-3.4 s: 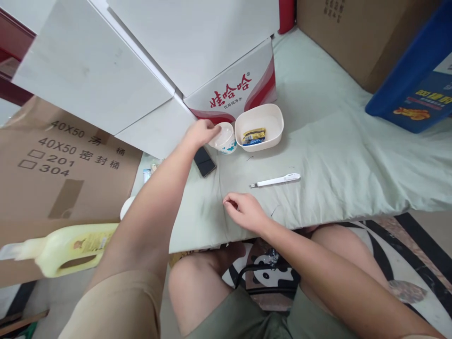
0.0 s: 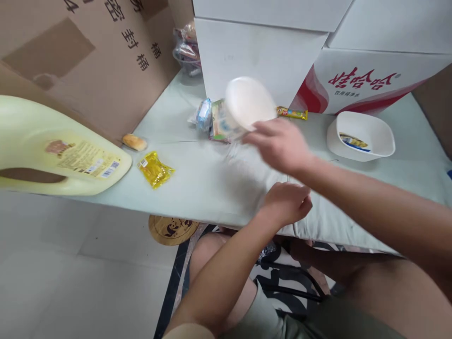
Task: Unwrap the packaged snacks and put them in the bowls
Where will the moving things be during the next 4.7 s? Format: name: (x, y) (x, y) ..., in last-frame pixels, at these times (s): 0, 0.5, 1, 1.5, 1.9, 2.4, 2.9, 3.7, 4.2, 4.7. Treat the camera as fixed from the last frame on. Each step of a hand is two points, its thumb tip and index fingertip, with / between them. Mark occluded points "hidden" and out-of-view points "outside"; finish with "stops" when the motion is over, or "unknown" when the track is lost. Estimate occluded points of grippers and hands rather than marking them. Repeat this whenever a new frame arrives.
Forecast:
white paper cup with teal print: (244, 109) (322, 117) stops
green-edged biscuit packet: (243, 113) (243, 113) (245, 118) (308, 168) (353, 183) (308, 163) (320, 166) (320, 185) (321, 195) (337, 203)
clear plastic wrap: (243, 113) (243, 113) (245, 116) (306, 166) (350, 177) (308, 162) (320, 166) (321, 185) (321, 194) (339, 204)
white pen-style craft knife: (366, 192) (366, 192) (366, 192) (366, 192) (366, 192) (351, 190) (333, 182) (350, 180) (358, 185) (358, 185)
left hand: (306, 199)/(304, 203) (314, 198)/(309, 204) (305, 194)/(302, 201) (297, 180)/(299, 185) (307, 172)/(300, 177) (318, 169)/(299, 163) (330, 186)/(310, 166) (321, 191)/(307, 167) (310, 183)/(309, 185) (335, 197)/(332, 193)
right hand: (255, 139)/(243, 141) (286, 138)/(275, 134) (253, 137)/(245, 130) (313, 183)/(301, 175) (346, 196)/(347, 187) (363, 192)/(360, 176) (349, 191)/(333, 194) (358, 189)/(352, 181) (333, 201)/(326, 191) (343, 206)/(339, 204)

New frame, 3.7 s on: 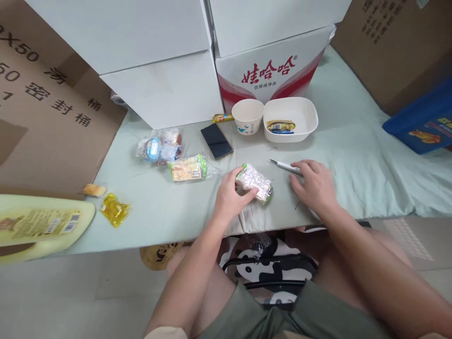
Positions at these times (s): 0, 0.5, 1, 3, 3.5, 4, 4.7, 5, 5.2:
green-edged biscuit packet: (254, 184) (255, 193) (258, 200) (268, 196) (266, 198) (293, 187) (291, 109) (289, 122) (289, 122)
clear plastic wrap: (254, 183) (255, 192) (261, 200) (254, 198) (260, 196) (257, 191) (268, 199) (260, 199) (251, 198)
left hand: (254, 189)/(241, 170) (242, 185)/(245, 186) (255, 195)/(256, 191) (238, 174)/(237, 183) (248, 206)/(246, 179) (235, 200)/(235, 181) (230, 195)/(230, 178) (229, 191)/(225, 176) (230, 187)/(220, 171)
right hand: (291, 175)/(289, 168) (269, 195)/(263, 186) (271, 199)/(266, 199) (293, 221)/(290, 228) (283, 203)/(269, 191) (280, 204)/(279, 180) (282, 115)/(290, 101) (284, 157)/(281, 155) (283, 220)/(276, 201)

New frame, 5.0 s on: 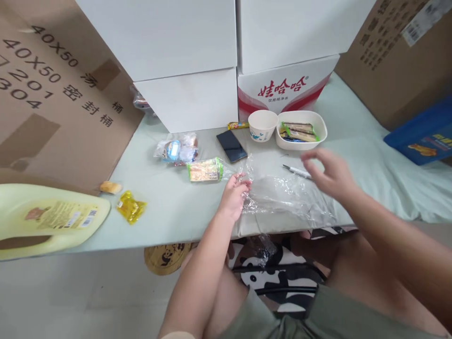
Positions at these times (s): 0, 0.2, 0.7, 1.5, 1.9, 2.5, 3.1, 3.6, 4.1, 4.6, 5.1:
clear plastic wrap: (281, 196) (270, 196) (290, 195) (296, 199) (287, 194) (293, 206) (303, 222) (282, 226) (283, 222) (284, 223) (282, 230)
left hand: (249, 189)/(244, 176) (249, 186)/(238, 171) (268, 220)/(277, 209) (260, 196)/(253, 199) (243, 177)/(241, 187) (258, 180)/(256, 183) (294, 204)/(277, 199) (286, 203)/(267, 202) (285, 197)/(268, 199) (284, 199)/(267, 200) (289, 212)/(270, 201)
right hand: (301, 159)/(296, 158) (299, 219)/(292, 201) (326, 205)/(315, 196) (341, 191)/(338, 187) (332, 192)/(332, 183) (327, 218)/(327, 195) (318, 227)/(316, 195) (285, 222)/(282, 212) (294, 218)/(292, 207) (293, 212)/(288, 212) (293, 227)/(286, 207)

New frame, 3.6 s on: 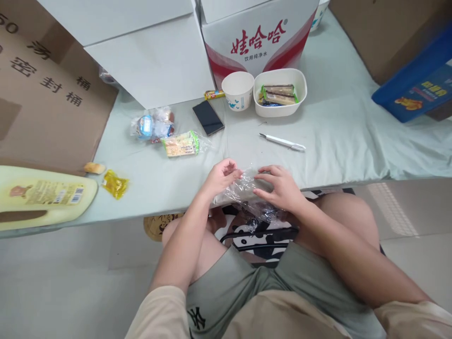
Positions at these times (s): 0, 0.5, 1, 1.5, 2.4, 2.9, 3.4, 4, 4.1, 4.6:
clear plastic wrap: (249, 193) (249, 189) (249, 190) (245, 195) (250, 174) (246, 173) (247, 172) (250, 176) (249, 173) (246, 170)
left hand: (247, 170)/(235, 172) (248, 165)/(236, 169) (247, 167)/(234, 170) (247, 178)/(236, 170) (235, 156)/(236, 157) (237, 164)/(225, 149) (242, 173)/(230, 149) (243, 174)/(235, 154) (239, 172)/(229, 152) (235, 170)/(218, 148)
right hand: (253, 189)/(253, 181) (260, 185)/(260, 175) (258, 179)/(256, 180) (256, 192)/(253, 175) (266, 173)/(270, 156) (262, 183)/(265, 185) (265, 184)/(267, 162) (266, 184)/(267, 162) (269, 184)/(269, 165) (263, 185)/(267, 166)

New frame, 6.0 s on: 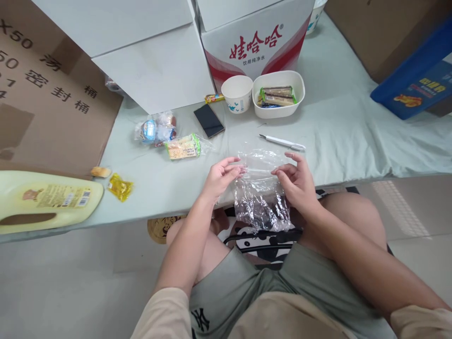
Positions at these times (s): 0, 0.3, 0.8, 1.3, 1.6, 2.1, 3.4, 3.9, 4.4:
clear plastic wrap: (260, 191) (259, 192) (255, 186) (257, 185) (253, 185) (255, 187) (258, 183) (257, 186) (277, 164)
left hand: (244, 168)/(242, 161) (243, 164)/(239, 163) (245, 173)/(236, 153) (243, 174)/(243, 165) (239, 171)/(237, 175) (243, 167)/(240, 167) (252, 179)/(254, 173) (244, 180)/(244, 177) (240, 166)/(234, 162)
right hand: (276, 171)/(281, 156) (275, 172)/(281, 156) (267, 179)/(285, 147) (269, 179)/(282, 147) (270, 183)/(287, 144) (282, 173)/(284, 151) (271, 172)/(273, 171) (278, 175)/(276, 178) (277, 171)/(286, 170)

